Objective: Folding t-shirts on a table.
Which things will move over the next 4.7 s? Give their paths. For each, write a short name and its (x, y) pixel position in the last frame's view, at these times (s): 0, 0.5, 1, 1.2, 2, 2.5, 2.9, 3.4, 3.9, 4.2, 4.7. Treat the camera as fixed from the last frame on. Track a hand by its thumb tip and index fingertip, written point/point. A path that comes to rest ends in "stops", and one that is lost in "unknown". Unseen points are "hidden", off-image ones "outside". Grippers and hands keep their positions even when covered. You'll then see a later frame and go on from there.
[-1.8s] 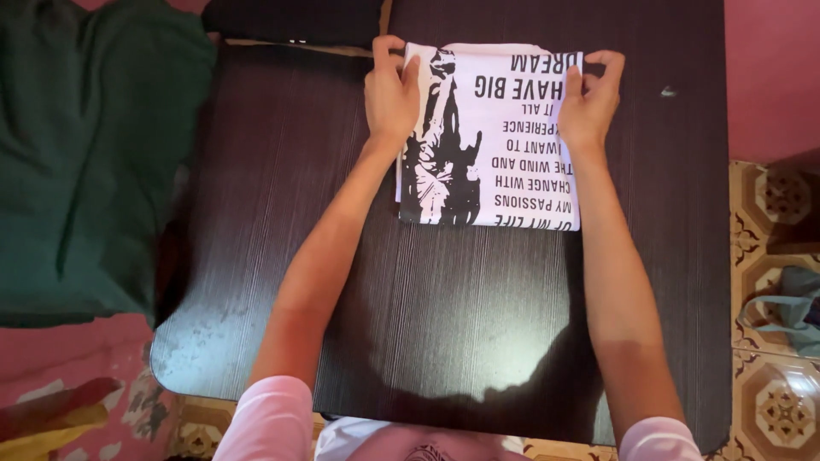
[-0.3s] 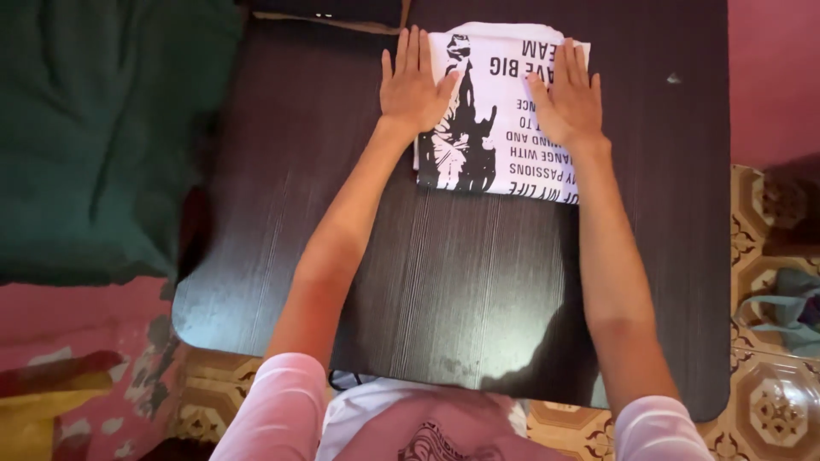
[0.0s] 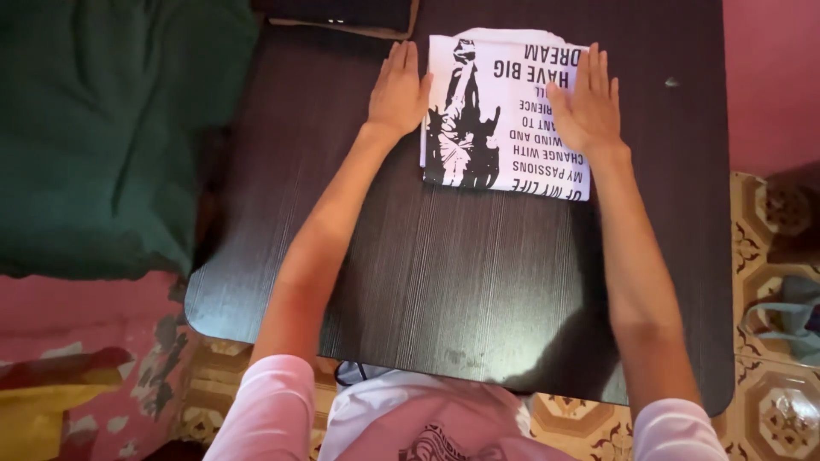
white printed t-shirt: (506, 114) (506, 114) (506, 114) (506, 114) (506, 114) (506, 114) (506, 114) (506, 114) (507, 116) (516, 125) (527, 137)
left hand: (428, 76)/(409, 45) (516, 165)/(492, 105) (483, 205)/(469, 134) (468, 207)/(456, 138) (456, 202)/(445, 139) (490, 131)/(488, 99) (483, 140)/(490, 107) (481, 141)/(488, 109) (487, 148)/(480, 113) (509, 173)/(489, 129) (507, 162)/(497, 130)
right hand: (554, 85)/(588, 52) (502, 158)/(509, 115) (520, 193)/(535, 141) (533, 204)/(548, 152) (550, 209)/(566, 161) (493, 160)/(512, 124) (491, 168)/(510, 129) (490, 169)/(508, 134) (509, 167)/(509, 133) (552, 138)/(542, 129) (517, 162)/(540, 138)

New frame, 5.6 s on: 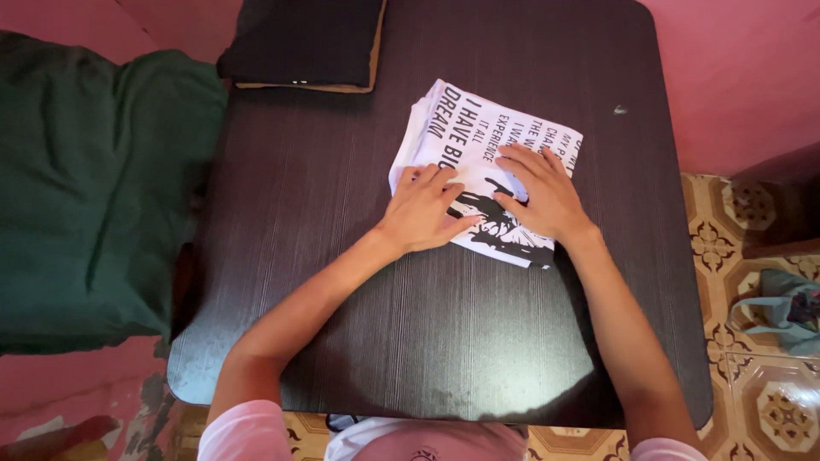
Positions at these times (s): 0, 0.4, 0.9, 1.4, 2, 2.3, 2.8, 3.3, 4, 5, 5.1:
left hand: (478, 220)/(458, 188) (472, 217)/(456, 199) (462, 203)/(462, 191) (466, 222)/(461, 171) (445, 231)/(440, 174) (451, 229)/(442, 175) (450, 149)/(442, 125) (441, 113)/(425, 76) (435, 122)/(441, 83) (436, 133)/(440, 124) (439, 130)/(439, 124)
right hand: (499, 200)/(500, 164) (510, 194)/(515, 148) (534, 170)/(544, 144) (493, 213)/(507, 172) (512, 232)/(522, 188) (523, 234)/(531, 193) (557, 167)/(573, 150) (555, 140)/(583, 113) (554, 142)/(592, 110) (537, 148)/(552, 115) (539, 140)/(546, 123)

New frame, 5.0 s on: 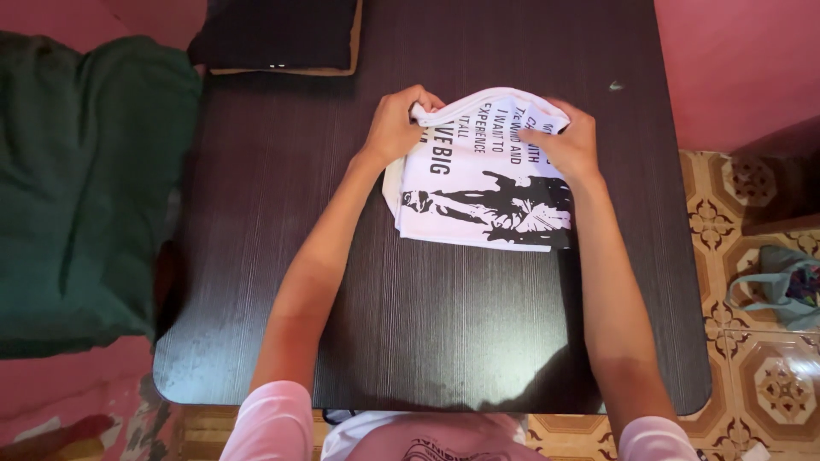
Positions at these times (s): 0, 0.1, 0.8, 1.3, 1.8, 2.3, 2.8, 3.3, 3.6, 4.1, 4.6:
white printed t-shirt: (480, 169) (481, 169) (474, 172) (480, 130) (490, 76) (470, 131) (469, 137) (468, 145) (468, 147) (466, 143) (474, 138)
left hand: (422, 128)/(425, 119) (425, 125)/(424, 119) (429, 154)/(434, 93) (421, 82)/(440, 67) (444, 66)/(448, 56) (411, 190)/(409, 194) (403, 198)/(397, 203) (399, 211)/(390, 214) (403, 184)/(394, 185) (392, 89)/(390, 94) (385, 69)/(391, 73)
right hand: (525, 139)/(540, 105) (527, 131)/(534, 113) (519, 170)/(519, 129) (525, 102)/(520, 83) (524, 77)/(527, 69) (538, 188)/(534, 187) (535, 210)/(538, 203) (538, 212)/(540, 218) (507, 224)/(512, 208) (427, 211)/(426, 205) (443, 212)/(446, 213)

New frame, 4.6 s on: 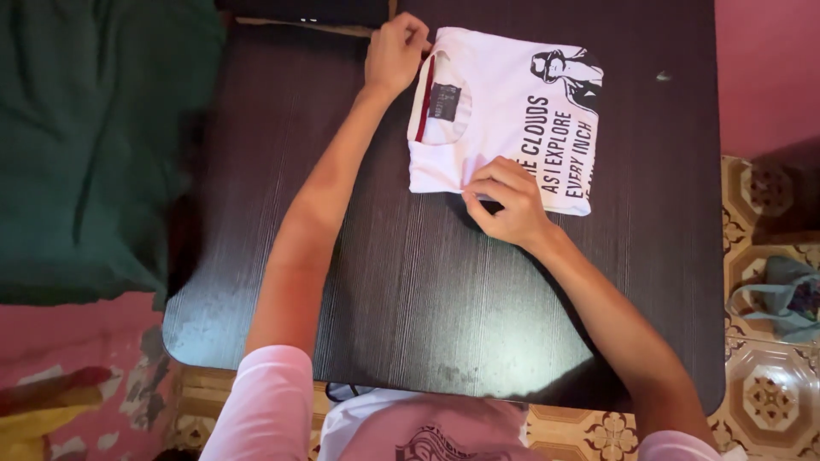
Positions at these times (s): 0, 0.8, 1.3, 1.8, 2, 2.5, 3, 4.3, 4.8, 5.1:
left hand: (418, 35)/(424, 40) (434, 22)/(419, 10) (407, 156)/(401, 149) (423, 141)/(408, 134) (468, 150)/(454, 145) (442, 135)/(444, 120) (493, 170)/(476, 108) (423, 174)/(410, 182) (452, 176)/(440, 166) (498, 180)/(491, 124)
right hand: (467, 192)/(470, 193) (446, 191)/(445, 184) (532, 148)/(537, 129) (516, 191)/(525, 162) (513, 194)/(514, 184) (517, 198)/(519, 190) (527, 180)/(546, 137) (563, 191)/(563, 199) (559, 185)/(567, 197) (524, 169)/(539, 141)

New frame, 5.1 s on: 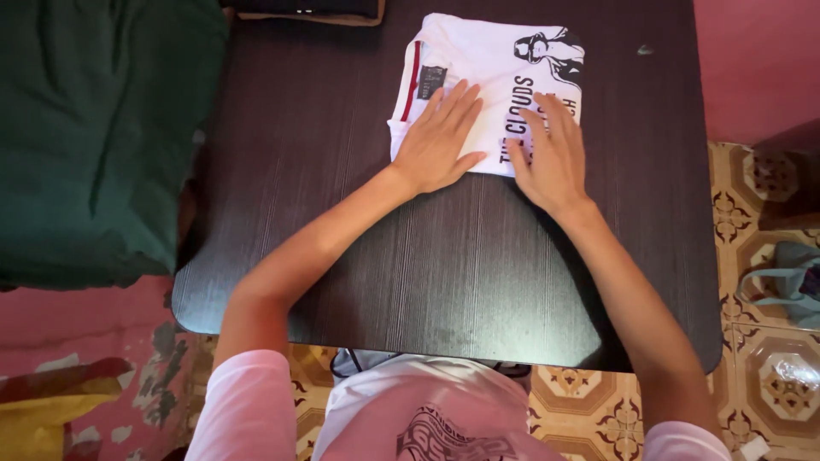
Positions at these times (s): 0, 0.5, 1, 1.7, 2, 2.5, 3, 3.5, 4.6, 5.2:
white printed t-shirt: (491, 96) (491, 96) (491, 96) (491, 96) (491, 96) (491, 96) (491, 96) (491, 96) (487, 81) (487, 45)
left hand: (485, 152)/(476, 98) (475, 162)/(460, 102) (520, 94)/(495, 78) (580, 54)/(563, 51) (584, 49)/(575, 43) (588, 22)/(576, 15) (561, 44)/(567, 30) (497, 126)/(484, 75) (477, 128)/(457, 78) (476, 85)/(453, 37)
right hand: (510, 141)/(523, 112) (506, 160)/(520, 118) (570, 127)/(584, 109) (555, 102)/(579, 79) (553, 101)/(578, 78) (543, 110)/(573, 82) (533, 112)/(561, 83) (525, 117)/(555, 79) (499, 118)/(528, 78) (499, 81)/(530, 41)

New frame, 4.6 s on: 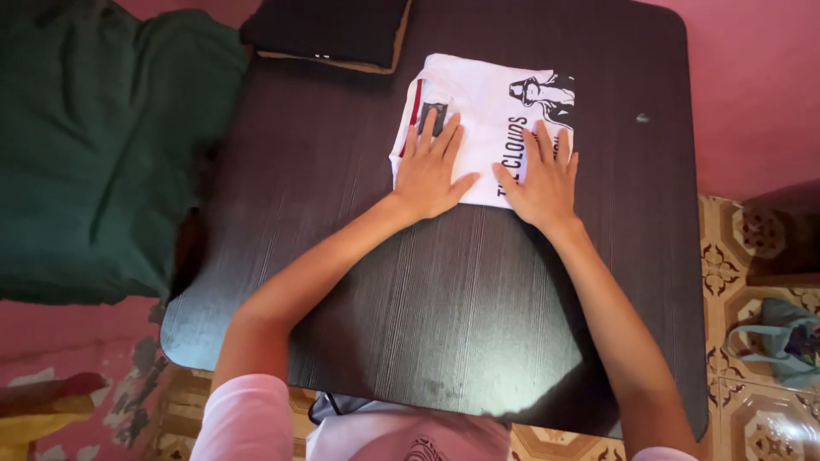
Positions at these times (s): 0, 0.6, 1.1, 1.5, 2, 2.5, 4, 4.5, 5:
white printed t-shirt: (487, 133) (489, 99) (493, 86) (496, 66) (503, 47) (500, 44) (517, 44) (518, 20) outside
left hand: (475, 178)/(458, 129) (476, 137)/(457, 90) (479, 125)/(462, 79) (485, 102)/(467, 59) (491, 77)/(474, 32) (492, 67)/(473, 29) (473, 52)/(472, 2) (463, 7)/outside outside
right hand: (496, 169)/(526, 134) (499, 134)/(530, 100) (502, 122)/(532, 89) (506, 101)/(536, 68) (512, 77)/(542, 43) (536, 56)/(556, 39) (546, 66)/(577, 20) (546, 41)/outside outside

